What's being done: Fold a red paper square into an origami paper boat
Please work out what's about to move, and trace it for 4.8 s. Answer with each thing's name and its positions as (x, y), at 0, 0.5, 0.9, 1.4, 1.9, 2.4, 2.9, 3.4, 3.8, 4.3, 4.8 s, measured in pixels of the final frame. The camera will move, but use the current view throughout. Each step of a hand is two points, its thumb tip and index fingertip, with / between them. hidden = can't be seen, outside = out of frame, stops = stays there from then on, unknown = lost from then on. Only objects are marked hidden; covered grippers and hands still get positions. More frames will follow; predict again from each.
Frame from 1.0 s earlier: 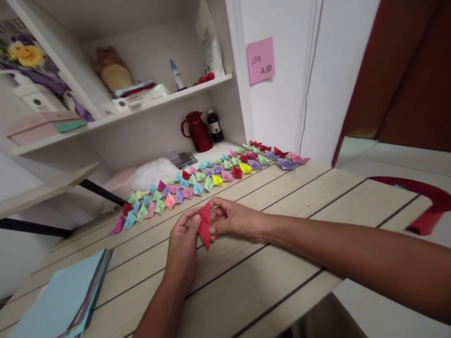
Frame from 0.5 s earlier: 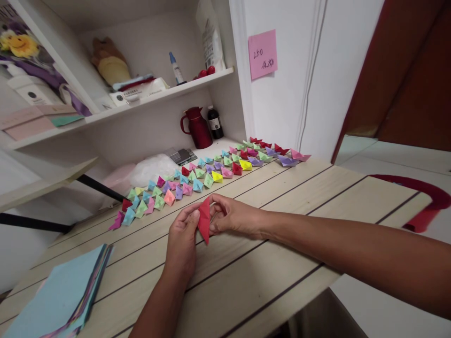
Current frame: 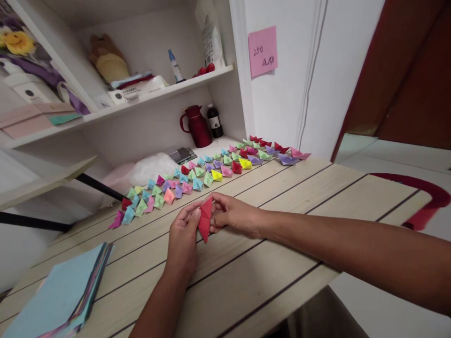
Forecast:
red origami paper: (205, 219) (206, 216) (208, 218) (214, 216) (217, 215) (221, 228) (222, 233) (225, 239) (220, 224) (214, 226) (213, 224)
left hand: (202, 209)/(201, 202) (205, 209)/(204, 203) (205, 208)/(211, 205) (201, 215)/(199, 208) (216, 220)/(211, 216) (208, 230)/(215, 228) (209, 236)/(220, 233) (210, 244)/(226, 237) (201, 240)/(217, 224) (210, 234)/(212, 226) (210, 229)/(215, 226)
right hand: (213, 227)/(206, 211) (210, 222)/(207, 213) (210, 221)/(206, 213) (219, 219)/(212, 210) (219, 220)/(210, 210) (226, 223)/(209, 207) (229, 229)/(222, 228) (235, 230)/(225, 233) (220, 210)/(217, 211) (224, 235)/(217, 226) (219, 229)/(216, 223)

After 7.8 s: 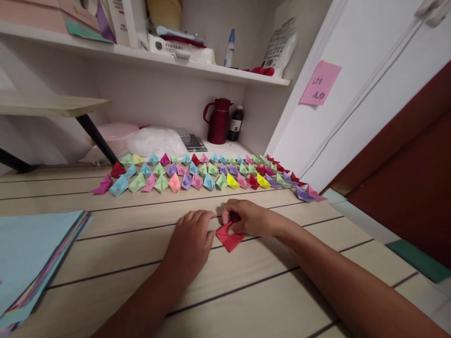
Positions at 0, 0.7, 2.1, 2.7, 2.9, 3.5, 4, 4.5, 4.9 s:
red origami paper: (229, 237) (211, 220) (232, 225) (219, 226) (226, 230) (225, 225) (225, 225) (230, 227) (233, 230)
left hand: (210, 231)/(216, 219) (207, 218)/(213, 218) (208, 223)/(222, 215) (203, 225)/(208, 230) (208, 229)/(213, 233) (214, 230)/(218, 234) (213, 227)/(217, 233) (218, 234)/(226, 235) (220, 232)/(227, 233)
right hand: (231, 232)/(227, 225) (213, 218)/(214, 207) (227, 228)/(232, 220) (236, 236)/(225, 209) (232, 241)/(225, 220) (230, 231)/(234, 233) (230, 230)/(232, 227) (232, 239)/(236, 234) (234, 239)/(232, 228)

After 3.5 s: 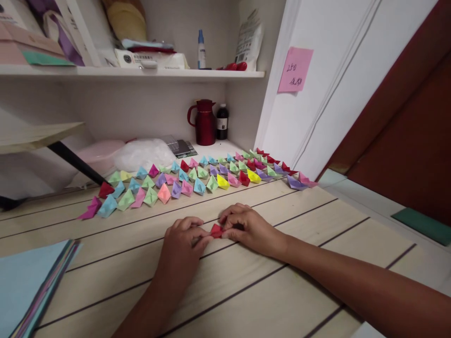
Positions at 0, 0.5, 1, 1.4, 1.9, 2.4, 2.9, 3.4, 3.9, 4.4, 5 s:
red origami paper: (216, 231) (217, 230) (222, 232) (225, 234) (224, 233) (225, 233) (222, 234) (228, 233) (230, 231) (224, 229) (211, 229)
left hand: (207, 237)/(211, 240) (205, 235)/(209, 240) (211, 241)/(219, 240) (213, 238)/(220, 239) (218, 230)/(218, 239) (217, 230)/(213, 232) (206, 224)/(210, 225) (214, 245)/(225, 236) (217, 246)/(225, 236) (215, 241)/(222, 237) (211, 237)/(208, 214)
right hand: (222, 236)/(226, 238) (222, 235)/(224, 231) (225, 244)/(229, 238) (226, 244)/(224, 233) (226, 231)/(231, 233) (229, 232)/(227, 225) (230, 233)/(226, 235) (242, 255)/(227, 233) (242, 221)/(240, 225) (227, 237)/(224, 227) (216, 233)/(206, 218)

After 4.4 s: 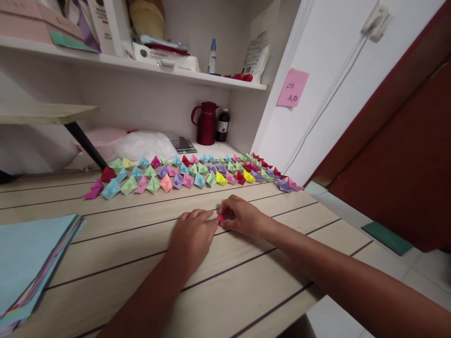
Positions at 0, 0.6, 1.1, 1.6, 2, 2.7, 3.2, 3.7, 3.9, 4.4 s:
red origami paper: (221, 218) (211, 216) (202, 204) (205, 205) (209, 212) (208, 213) (216, 201) (218, 211) (220, 211) (211, 211)
left hand: (213, 226)/(219, 224) (209, 224)/(208, 203) (200, 208)/(201, 211) (204, 205)/(205, 209) (202, 201)/(202, 221) (201, 200)/(198, 217) (197, 195)/(196, 193) (213, 206)/(214, 205) (213, 206)/(212, 209) (210, 206)/(209, 209)
right hand: (223, 225)/(222, 216) (215, 219)/(208, 205) (203, 208)/(200, 188) (210, 203)/(212, 204) (209, 206)/(209, 198) (210, 207)/(210, 214) (218, 196)/(216, 204) (219, 203)/(213, 217) (212, 200)/(208, 213) (213, 210)/(216, 214)

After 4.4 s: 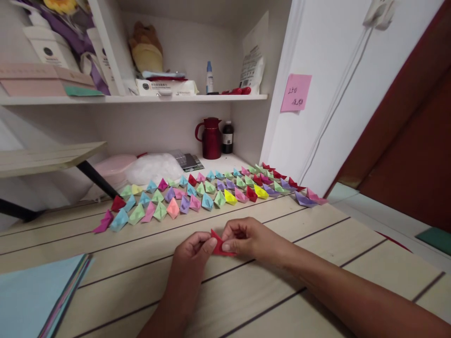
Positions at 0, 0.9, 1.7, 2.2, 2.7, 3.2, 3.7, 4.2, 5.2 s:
left hand: (218, 239)/(218, 241) (211, 234)/(213, 244) (214, 234)/(218, 251) (216, 234)/(220, 249) (217, 233)/(220, 246) (219, 234)/(221, 234) (214, 238)/(221, 234) (216, 243)/(216, 237) (212, 238)/(212, 234)
right hand: (221, 246)/(226, 247) (216, 240)/(226, 246) (221, 239)/(210, 230) (222, 238)/(212, 238) (221, 238)/(212, 241) (222, 240)/(221, 234) (223, 239)/(217, 245) (219, 245)/(216, 231) (218, 244)/(224, 254)

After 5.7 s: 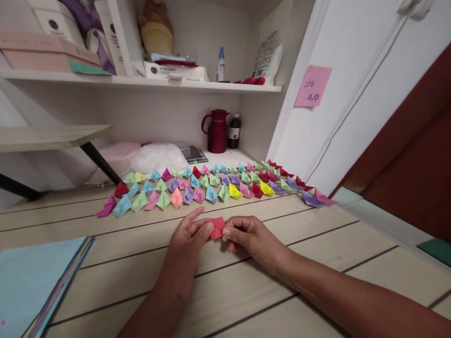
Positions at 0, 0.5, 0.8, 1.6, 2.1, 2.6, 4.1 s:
red origami paper: (217, 228) (217, 223) (217, 225) (224, 234) (221, 237) (224, 234) (220, 236)
left hand: (215, 222)/(206, 208) (221, 228)/(223, 237) (218, 229)/(220, 233) (219, 232)/(218, 229) (217, 235)/(221, 235) (217, 238)/(222, 240) (220, 237)/(219, 230)
right hand: (220, 229)/(226, 241) (224, 227)/(225, 242) (217, 233)/(224, 244) (227, 232)/(227, 236) stops

